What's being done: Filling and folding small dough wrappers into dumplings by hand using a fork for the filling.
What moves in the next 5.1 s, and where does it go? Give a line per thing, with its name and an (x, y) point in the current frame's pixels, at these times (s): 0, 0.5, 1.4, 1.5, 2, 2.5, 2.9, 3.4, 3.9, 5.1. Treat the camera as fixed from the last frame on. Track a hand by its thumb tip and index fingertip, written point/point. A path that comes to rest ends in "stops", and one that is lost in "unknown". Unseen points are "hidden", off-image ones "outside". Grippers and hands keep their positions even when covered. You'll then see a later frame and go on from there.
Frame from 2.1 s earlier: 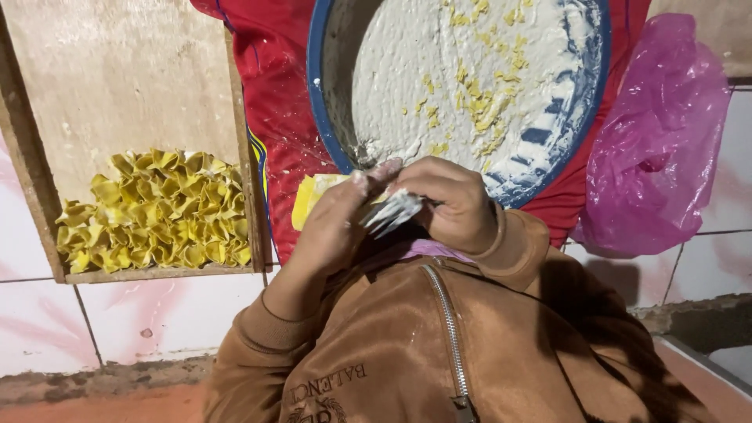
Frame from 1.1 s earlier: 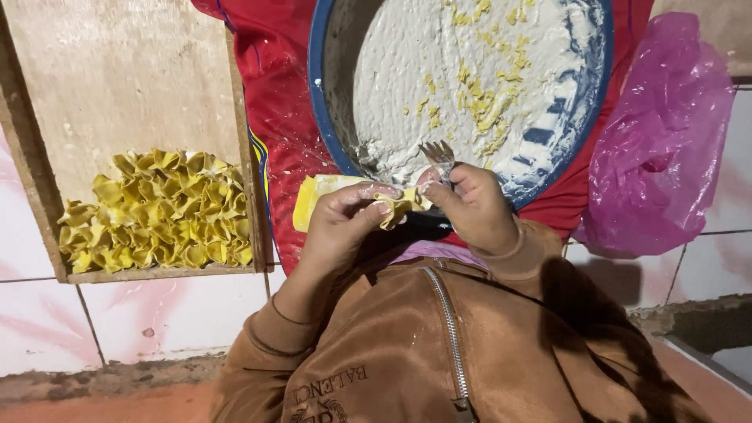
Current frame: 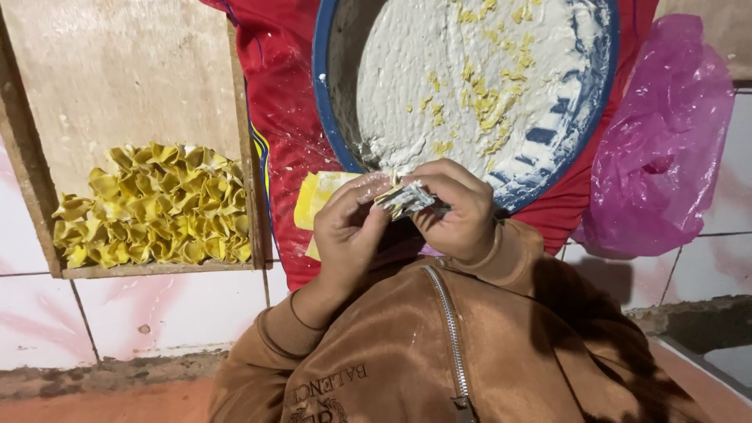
metal fork: (425, 199) (437, 185) (481, 166) (462, 148) (442, 175) (430, 182) (436, 175) (409, 172) (424, 176) (443, 161)
yellow dough wrapper: (391, 194) (406, 211) (87, 156) (96, 152) stops
yellow dough wrapper: hidden (342, 194) (342, 194) (342, 194) (354, 180) (349, 184) (326, 185) (362, 160) (385, 170) (397, 187)
left hand: (390, 203)/(388, 190) (400, 216)/(409, 196) (109, 177)/(99, 176) (85, 142)/(63, 137) (372, 196)/(365, 196) (356, 205)/(354, 208) (296, 186)/(299, 188) (332, 156)/(352, 138) (355, 158)/(382, 152) (389, 185)/(388, 169)
right hand: (405, 186)/(403, 187) (413, 189)/(414, 174) (462, 174)/(459, 160) (474, 167)/(462, 141) (450, 184)/(446, 184) (441, 177)/(432, 184) (443, 182)/(433, 171) (426, 178)/(415, 170) (411, 172)/(417, 164) (437, 175)/(430, 177)

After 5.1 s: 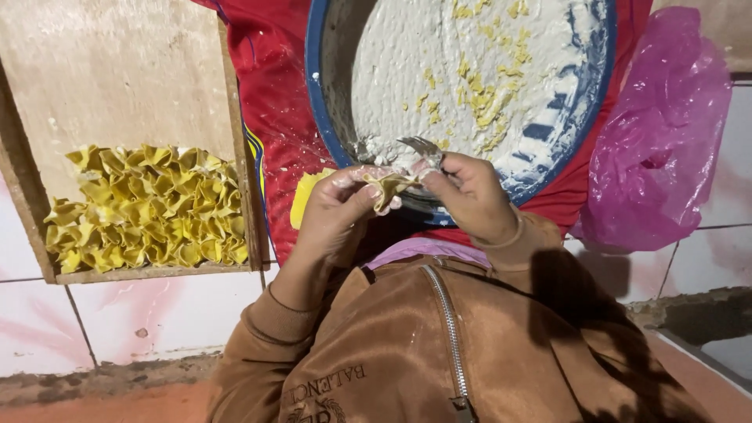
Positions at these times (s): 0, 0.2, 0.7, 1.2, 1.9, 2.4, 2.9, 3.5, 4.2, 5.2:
metal fork: (437, 161) (442, 157) (420, 177) (441, 161) (411, 150) (423, 174) (417, 176) (401, 175) (400, 176) (406, 203)
yellow dough wrapper: (391, 188) (403, 190) (397, 187) (217, 163) (225, 156) stops
yellow dough wrapper: hidden hidden (337, 195) (337, 195) (343, 187) (320, 175) (322, 159) (338, 164) (350, 171) (375, 222)
left hand: (383, 187)/(382, 171) (391, 191)/(387, 175) (396, 197)/(397, 178) (222, 154)/(218, 152) (364, 215)/(363, 206) (297, 176)/(300, 174) (301, 160)/(302, 178) (305, 164)/(322, 147) (320, 169)/(336, 157) (352, 195)/(359, 198)
right hand: (432, 175)/(425, 178) (436, 175)/(432, 178) (409, 178)/(409, 175) (420, 167)/(419, 165) (426, 157)/(414, 151) (424, 182)/(417, 181) (420, 180)/(412, 166) (424, 178)/(413, 173) (426, 179)/(413, 175) (431, 199)/(416, 197)

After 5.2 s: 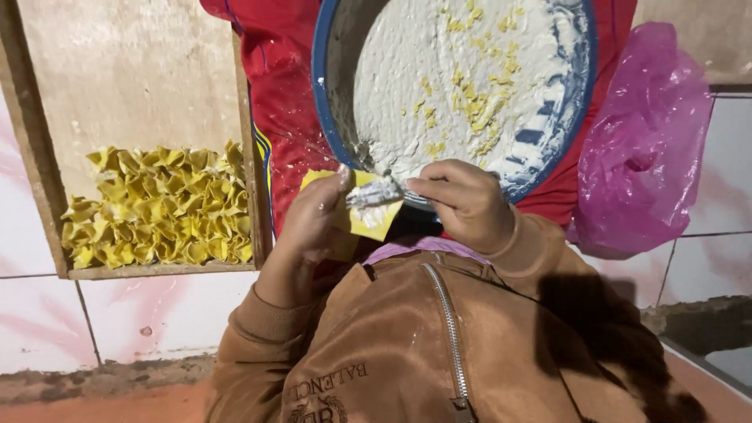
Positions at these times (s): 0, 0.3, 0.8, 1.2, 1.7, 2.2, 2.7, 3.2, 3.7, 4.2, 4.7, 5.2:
metal fork: (402, 190) (430, 177) (429, 178) (442, 164) (416, 184) (443, 167) (428, 181) (450, 157) (417, 166) (439, 145) (455, 164) (457, 176)
yellow dough wrapper: (372, 208) (363, 188) (386, 178) (364, 160) (384, 171) (391, 167) (393, 166) (406, 165) (404, 153) (202, 133) (220, 129) (220, 129)
left hand: (351, 185)/(357, 190) (337, 159)/(341, 187) (351, 152)/(353, 176) (330, 139)/(345, 145) (366, 154)/(373, 181) (360, 158)/(380, 144) (392, 171)/(393, 152) (393, 170)/(387, 156) (393, 177)/(396, 162) (209, 129)/(201, 137) (326, 201)/(333, 210) (332, 196)/(335, 189)
right hand: (426, 187)/(411, 185) (446, 180)/(435, 171) (434, 181)/(427, 166) (461, 162)/(448, 149) (402, 168)/(397, 164) (411, 154)/(412, 152) (400, 174)/(403, 165) (426, 163)/(424, 160) (411, 158)/(413, 161) (432, 151)/(433, 152) (471, 169)/(456, 166) (460, 183)/(463, 189)

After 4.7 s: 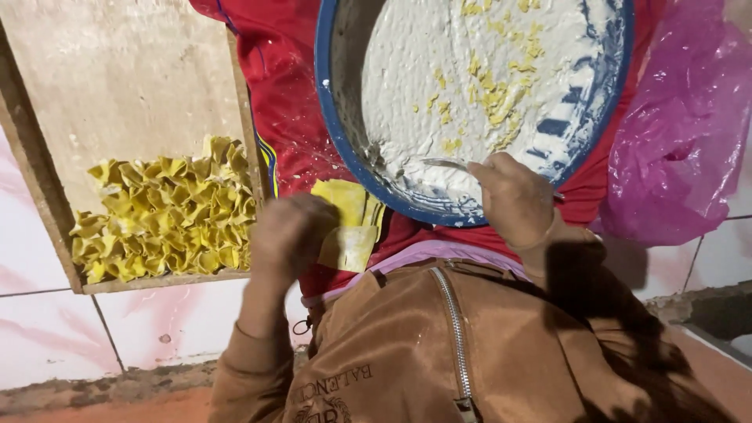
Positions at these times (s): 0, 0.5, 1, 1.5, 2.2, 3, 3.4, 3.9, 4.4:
metal fork: (468, 168) (470, 179) (447, 183) (392, 182) (383, 185) (404, 176) (405, 181) (432, 175) (418, 189)
yellow dough wrapper: (341, 201) (338, 196) (338, 199) (351, 210) (363, 203) (321, 182) (359, 177) (314, 175) (388, 211)
left hand: (335, 219)/(343, 227) (341, 213)/(343, 206) (352, 222)/(351, 220) (343, 204)/(344, 204) (367, 210)/(363, 213) (289, 181)/(298, 178) (323, 167)/(348, 153) (271, 185)/(297, 203) (351, 180)/(355, 218)
right hand: (485, 173)/(469, 171) (473, 186)/(476, 191) (459, 188)/(447, 183) (383, 211)/(394, 194) (372, 197)/(387, 204) (418, 187)/(404, 183) (430, 185)/(417, 178) (443, 185)/(440, 187) (444, 185)/(429, 182)

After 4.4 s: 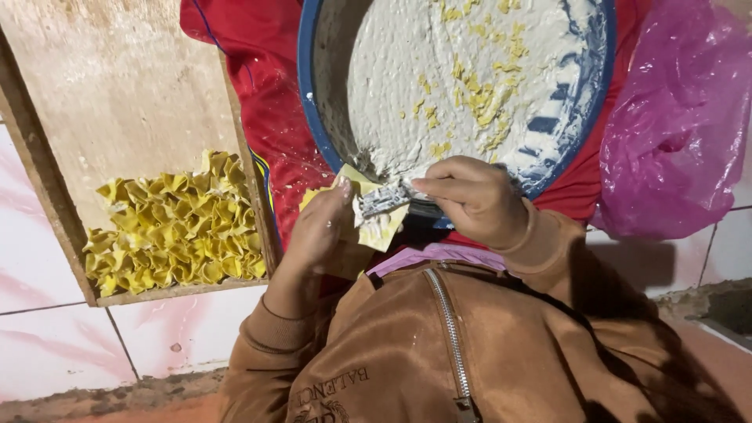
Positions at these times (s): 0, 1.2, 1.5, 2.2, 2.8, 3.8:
metal fork: (405, 193) (429, 201) (418, 211) (441, 186) (412, 203) (427, 176)
yellow dough wrapper: (378, 215) (382, 198) (382, 206) (397, 206) (394, 192) (391, 212)
left hand: (340, 187)/(347, 224) (347, 188)/(372, 171) (371, 204)/(380, 190) (384, 211)/(384, 193) (397, 215)/(399, 209) (377, 217)/(389, 209)
right hand: (431, 187)/(416, 185) (406, 194)/(408, 190) (397, 210)/(398, 203) (425, 190)/(425, 199) (410, 197)/(404, 194) (412, 190)/(409, 178)

